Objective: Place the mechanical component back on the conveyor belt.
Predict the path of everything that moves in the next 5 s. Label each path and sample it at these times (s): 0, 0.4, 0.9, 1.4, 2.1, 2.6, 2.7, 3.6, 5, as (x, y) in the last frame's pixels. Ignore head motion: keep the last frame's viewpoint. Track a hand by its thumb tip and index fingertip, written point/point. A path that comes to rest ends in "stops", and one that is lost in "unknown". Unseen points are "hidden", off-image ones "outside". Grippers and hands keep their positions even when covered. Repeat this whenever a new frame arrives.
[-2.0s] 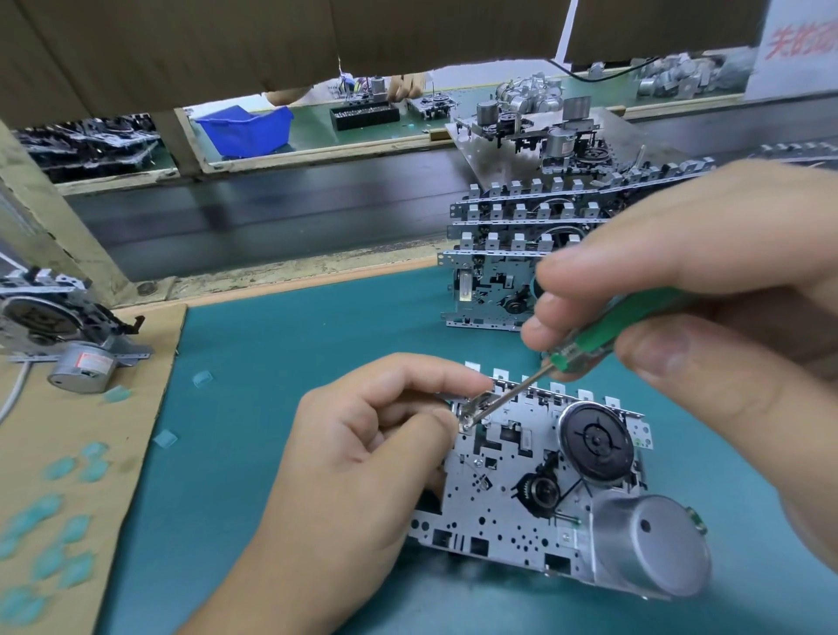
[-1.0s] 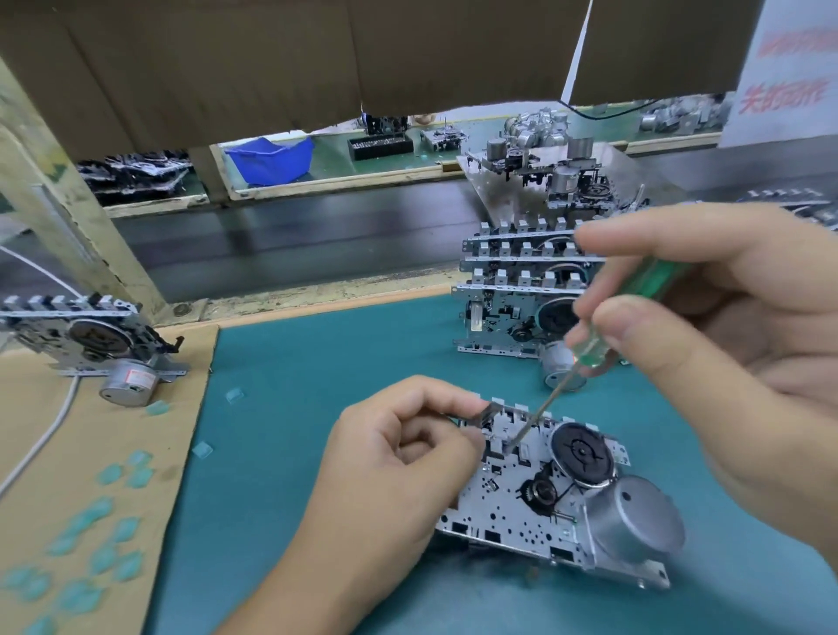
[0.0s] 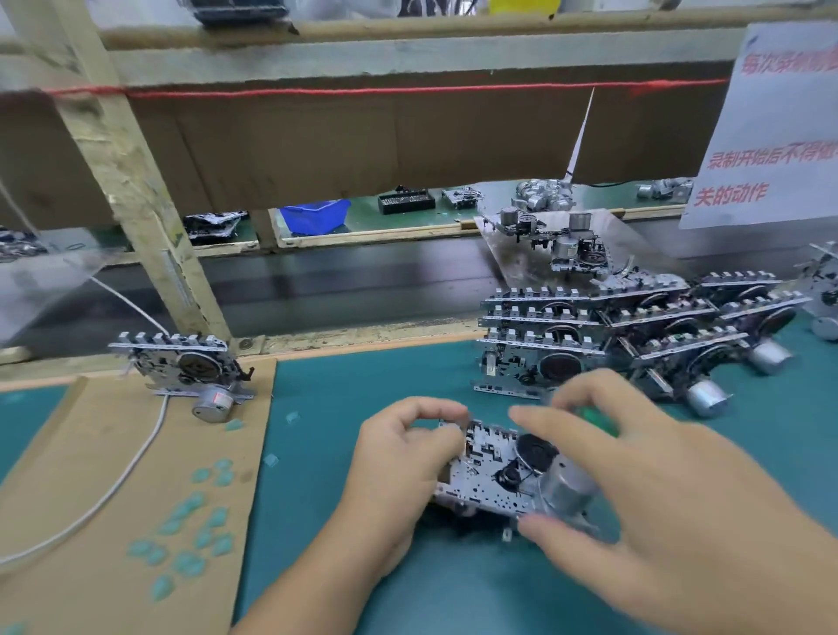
green-handled screwdriver: (592, 419) (490, 442) (384, 465) (296, 485) stops
metal cassette mechanism with motor: (508, 474) (450, 388) (271, 378) (200, 419) (182, 409) stops
metal cassette mechanism with motor: (540, 363) (540, 363) (540, 363) (540, 363) (534, 395) (489, 440) (489, 447) (498, 445) (501, 417)
left hand: (463, 447)/(475, 423) (330, 367)/(360, 356) (235, 375)/(238, 311) (167, 418)/(135, 426) (293, 404)/(295, 350) (467, 375)/(464, 367) (474, 373)/(466, 379) (483, 378)/(481, 377) (455, 352)/(467, 343)
right hand: (531, 510)/(517, 417) (447, 401)/(440, 351) (274, 476)/(332, 296) (242, 444)/(282, 387) (526, 411)/(542, 363) (493, 504)/(493, 366) (463, 524)/(481, 363) (459, 506)/(481, 390) (472, 491)/(501, 363)

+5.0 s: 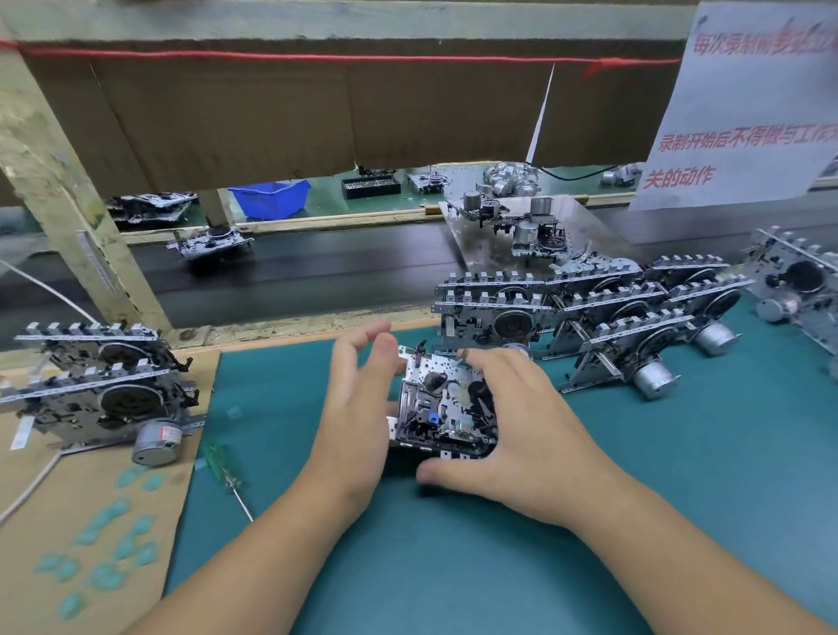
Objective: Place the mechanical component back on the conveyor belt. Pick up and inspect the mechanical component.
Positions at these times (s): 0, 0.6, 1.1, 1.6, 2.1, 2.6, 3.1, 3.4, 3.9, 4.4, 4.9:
metal cassette mechanism with motor: (445, 406) (447, 416) (448, 414) (447, 416) (454, 422) (457, 424) (460, 422) (459, 424) (442, 433) (424, 444) (489, 455)
left hand: (394, 339)/(412, 329) (413, 362)/(431, 359) (408, 361)/(424, 353) (404, 367)/(420, 357) (405, 379)/(428, 370) (406, 389)/(438, 391) (412, 374)/(431, 339) (412, 375)/(431, 341) unknown
right hand: (414, 484)/(451, 350) (433, 499)/(465, 305) (458, 491)/(468, 317) (475, 494)/(471, 324) (488, 458)/(481, 396) (496, 439)/(491, 410) (452, 454)/(480, 467) (450, 434)/(491, 484) (346, 403)/(354, 427) (376, 442)/(378, 412) (507, 493)/(517, 431)

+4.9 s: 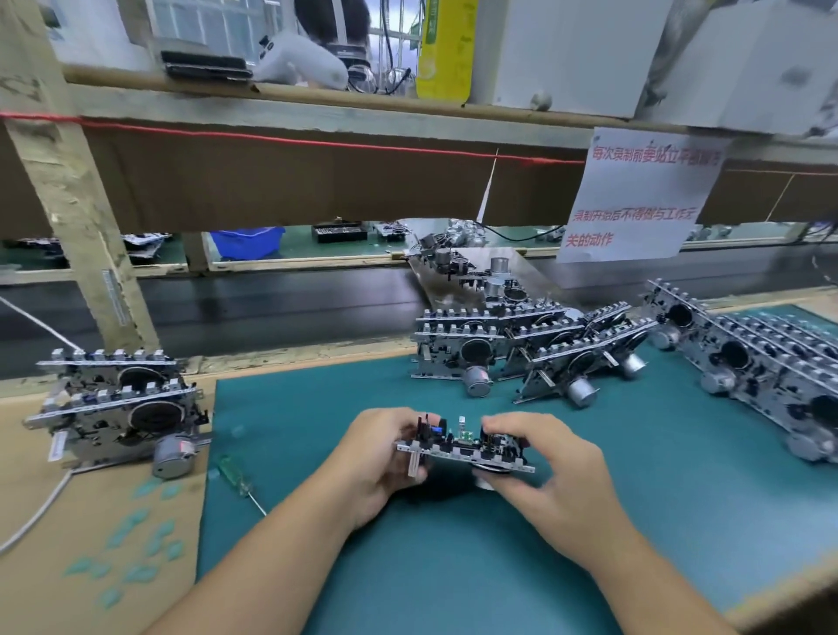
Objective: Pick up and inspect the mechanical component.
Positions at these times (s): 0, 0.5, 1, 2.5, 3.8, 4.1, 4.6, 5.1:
metal cassette mechanism with motor: (465, 448) (472, 451) (666, 423) hidden hidden hidden hidden hidden
metal cassette mechanism with motor: (560, 369) (560, 369) (560, 369) (557, 367) (463, 418) (457, 413) (476, 407) (476, 410)
left hand: (421, 425)/(441, 426) (431, 416)/(453, 409) (458, 443)/(474, 435) (452, 319)/(462, 314) (457, 368)/(462, 376) (454, 364)/(456, 367) (447, 350)/(469, 380) (448, 347)/(484, 405)
right hand: (480, 474)/(486, 424) (499, 465)/(498, 430) (661, 443)/(703, 420) (589, 372)/(568, 341) (448, 460)/(455, 345) (439, 449)/(450, 344) (464, 461)/(474, 349) (467, 459)/(475, 348)

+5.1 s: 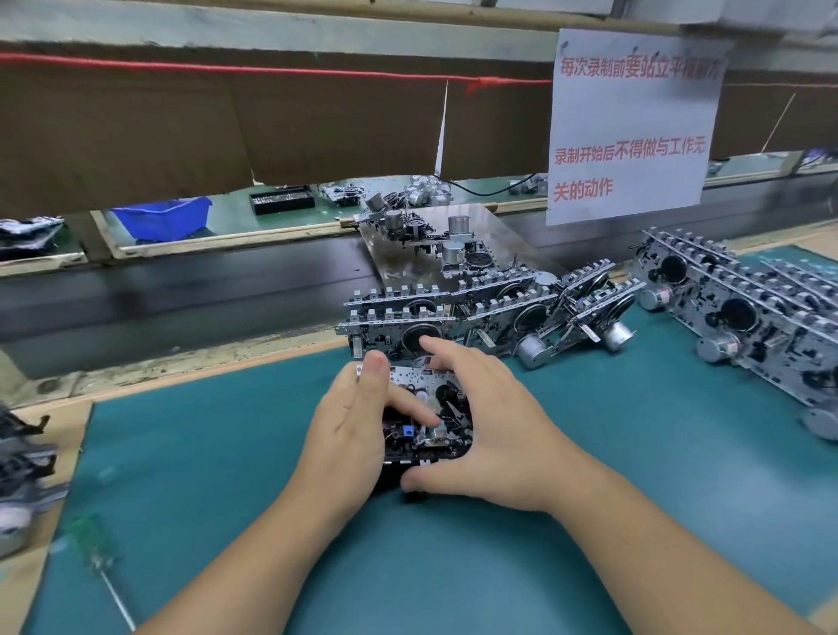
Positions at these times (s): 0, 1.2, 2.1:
left hand: (365, 347)/(426, 415) (368, 377)/(391, 349) (368, 385)/(391, 371)
right hand: (404, 491)/(413, 339) (414, 484)/(413, 334) (452, 478)/(434, 351)

